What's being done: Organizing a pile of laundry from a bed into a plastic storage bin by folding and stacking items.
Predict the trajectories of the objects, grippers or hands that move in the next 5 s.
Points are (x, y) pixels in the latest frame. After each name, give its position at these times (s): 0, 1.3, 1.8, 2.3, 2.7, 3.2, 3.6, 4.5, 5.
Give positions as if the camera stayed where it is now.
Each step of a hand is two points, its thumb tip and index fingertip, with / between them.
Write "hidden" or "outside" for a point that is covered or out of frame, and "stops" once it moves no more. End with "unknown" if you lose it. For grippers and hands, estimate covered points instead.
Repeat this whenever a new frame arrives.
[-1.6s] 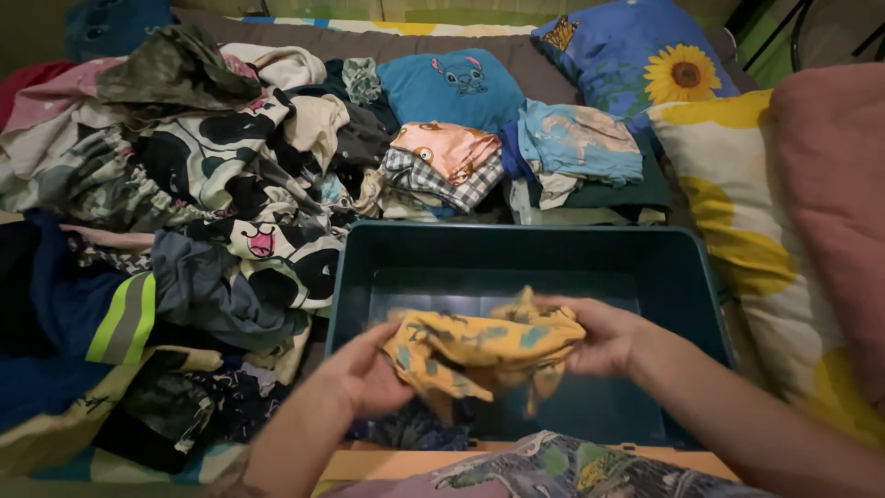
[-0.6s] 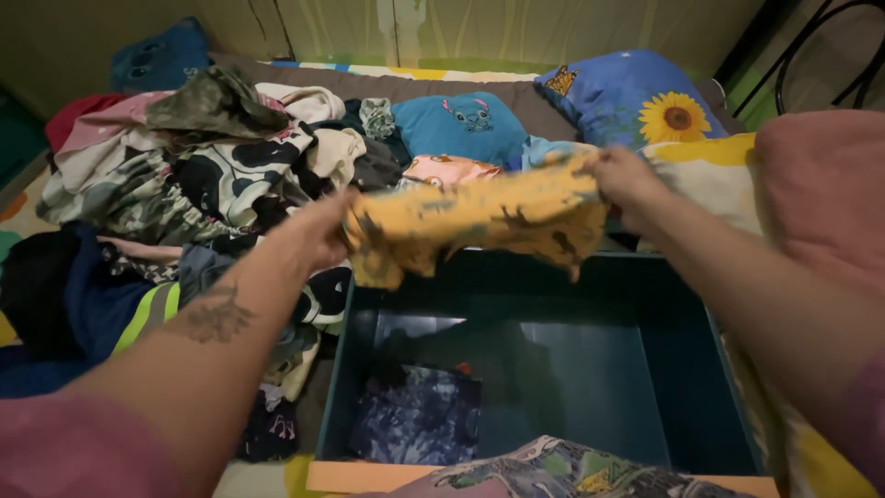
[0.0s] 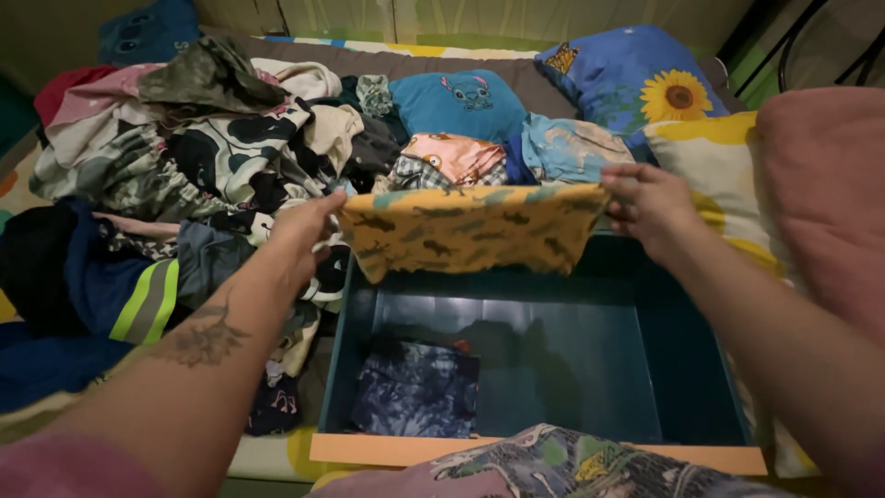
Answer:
yellow dinosaur-print shorts: (473, 230) (467, 212) (485, 216) (508, 217) (470, 193) (497, 199) (450, 236) (452, 355) (454, 356)
left hand: (340, 199)/(338, 213) (352, 198)/(359, 199) (453, 182)/(442, 136) (433, 217)/(440, 206) (459, 165)/(453, 138) (426, 237)/(437, 219) (397, 243)/(393, 236) (411, 373)/(388, 350) (429, 395)/(391, 352)
right hand: (605, 185)/(605, 179) (589, 239)/(588, 225) (494, 189)/(490, 176) (541, 158)/(535, 148) (537, 191)/(547, 153) (516, 148)/(511, 147) (520, 243)/(517, 239) (487, 377)/(500, 356) (499, 378)/(516, 343)

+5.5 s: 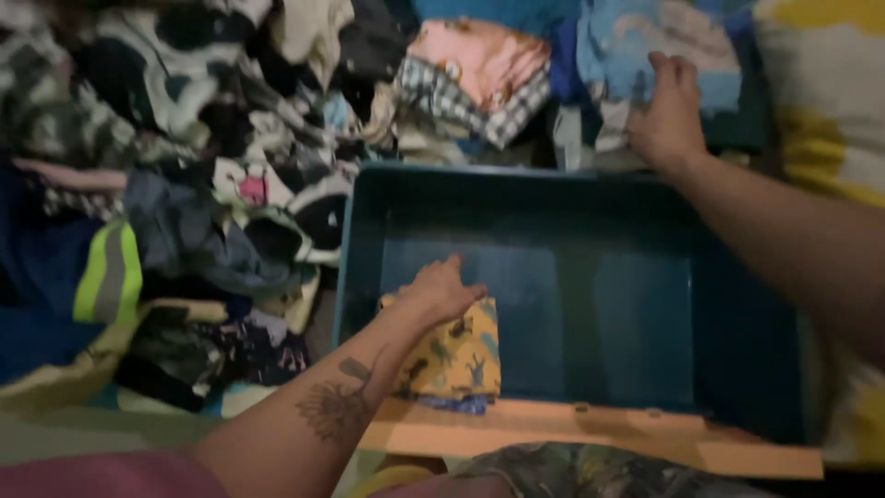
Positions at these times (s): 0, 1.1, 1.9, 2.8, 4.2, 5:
light blue printed shorts: (657, 53) (658, 186) (496, 257) (469, 261) (397, 73) (392, 99)
grey printed shorts: (610, 127) (719, 51) (551, 221) (496, 243) (407, 145) (420, 156)
teal Stitch pillow: (491, 8) (491, 8) (491, 8) (491, 8) (491, 8) outside
left hand: (482, 292)/(456, 261) (602, 80)/(628, 112) (514, 232)/(468, 158) (483, 210)/(479, 180) (390, 39)/(384, 21) (365, 60)/(345, 45)
right hand: (628, 109)/(653, 52) (806, 53)/(734, 32) (556, 171)/(564, 161) (514, 232)/(506, 215) (461, 11)/(446, 41) outside

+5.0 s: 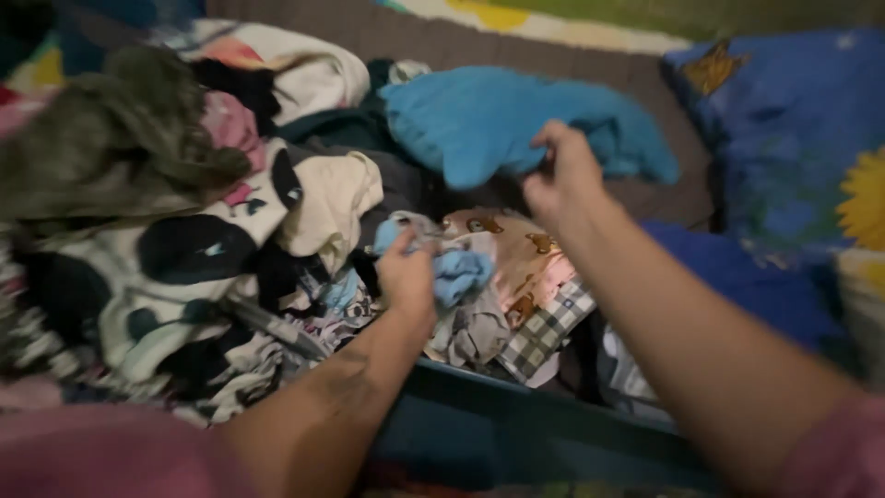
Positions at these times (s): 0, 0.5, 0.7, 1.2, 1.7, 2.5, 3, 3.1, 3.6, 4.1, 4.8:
light blue printed shorts: (449, 270) (406, 332) (419, 353) (673, 457) (486, 425) outside outside outside outside outside outside
grey printed shorts: (473, 325) outside outside hidden hidden hidden hidden hidden hidden hidden outside
teal Stitch pillow: (519, 125) outside outside outside outside outside outside outside hidden hidden hidden
left hand: (432, 244)/(413, 226) (364, 292)/(337, 263) (387, 295)/(384, 258) (697, 397)/(714, 349) (508, 397)/(505, 338) (601, 402)/(594, 405) (483, 433)/(483, 407) (478, 461)/(471, 397) outside/(590, 465) (478, 495)/(469, 433) outside
right hand: (537, 135)/(543, 129) (160, 11)/outside (347, 319)/(347, 253) (787, 482)/(770, 403) outside (766, 435)/(706, 409) (778, 496)/(725, 448) outside/(772, 481) outside/(752, 410) (675, 489)/(652, 456) outside

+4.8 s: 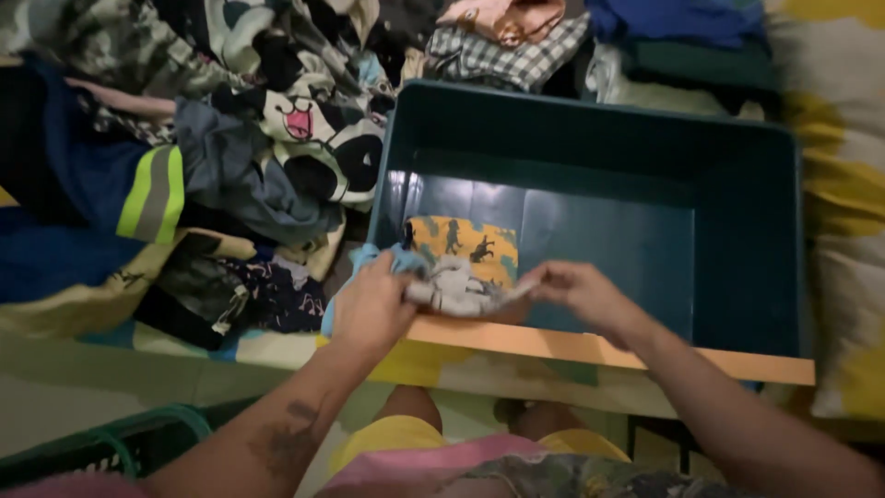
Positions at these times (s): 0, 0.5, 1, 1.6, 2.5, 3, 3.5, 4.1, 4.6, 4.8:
light blue printed shorts: (371, 266) (389, 237) (367, 222) (391, 219) (502, 215) (476, 269) (467, 285) (478, 297) stops
grey printed shorts: (467, 288) (486, 258) (490, 258) (464, 295) (464, 295) (464, 295) hidden hidden hidden hidden
left hand: (409, 300)/(414, 278) (388, 215)/(376, 195) (355, 182)/(358, 159) (420, 184)/(396, 102) (413, 216)/(428, 201) (436, 278)/(421, 263) (431, 309)/(409, 244) (461, 340)/(462, 263) (473, 342)/(458, 287) (492, 285)/(472, 260)
right hand: (534, 290)/(522, 287) (519, 274)/(538, 251) (476, 303)/(458, 262) (475, 210)/(454, 217) (561, 241)/(566, 220) (514, 276)/(518, 265) (511, 318)/(525, 248) (478, 312)/(467, 260) (521, 283)/(512, 253) (620, 217)/(615, 190)

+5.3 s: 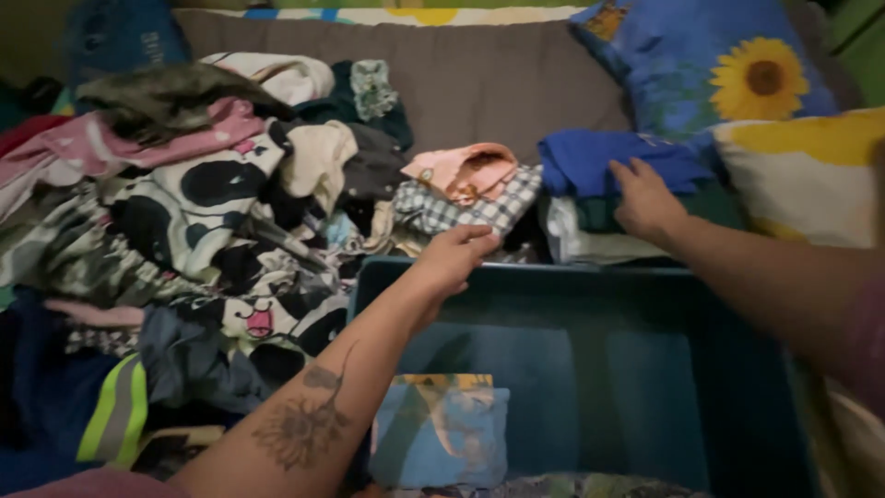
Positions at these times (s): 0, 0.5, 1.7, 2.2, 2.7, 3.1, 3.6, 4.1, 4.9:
royal blue garment: (615, 160) (633, 125) (426, 395) (413, 390) (433, 437) stops
pink bear-print garment: (462, 170) (462, 170) (462, 170) (462, 170) (462, 170) (462, 170) (458, 170) (458, 173) (484, 270)
left hand: (494, 243)/(492, 238) (477, 222)/(483, 233) (387, 409)/(370, 365) (455, 449)/(444, 405) (432, 362)/(425, 349) (445, 218)/(444, 224) (477, 170)/(480, 180) (489, 188)/(488, 195) (438, 237)/(449, 222)
right hand: (623, 205)/(613, 161) (659, 119)/(658, 107) (480, 413)/(508, 360) (455, 449)/(423, 385) (468, 311)/(468, 286) (486, 247)/(496, 194) (491, 200)/(493, 146) (494, 129)/(482, 157) (555, 256)/(528, 255)

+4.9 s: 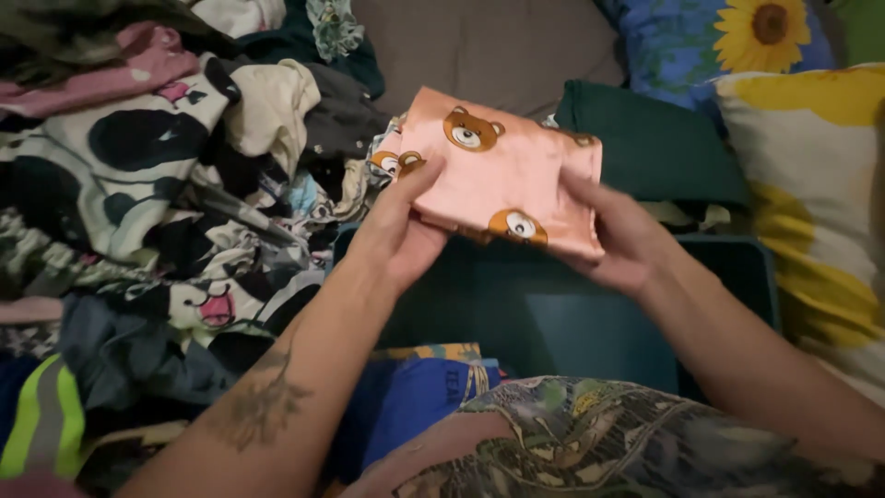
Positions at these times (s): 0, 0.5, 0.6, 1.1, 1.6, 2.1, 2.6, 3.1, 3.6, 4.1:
pink bear-print garment: (501, 173) (483, 287) (469, 282) (427, 271) (416, 275) (416, 275) (416, 275) hidden hidden hidden
black-and-white checkered garment: (457, 148) (457, 148) (457, 148) (457, 148) (452, 136) (366, 105) (416, 207) (392, 223) (427, 250) (431, 259)
left hand: (437, 158)/(448, 146) (448, 307)/(444, 300) (434, 304)/(432, 294) (432, 234)/(433, 236) (420, 202)/(418, 202) (352, 86)/(355, 74) (498, 286)/(470, 234) (445, 275)/(412, 240) (434, 289)/(402, 261) (430, 296)/(389, 269)
right hand: (568, 178)/(537, 179) (521, 296)/(512, 254) (507, 294)/(497, 251) (488, 177)/(503, 156) (493, 134)/(498, 140) (478, 74)/(472, 67) (511, 198)/(499, 211) (468, 233)/(448, 227) (481, 262)/(479, 241) (475, 272)/(476, 271)

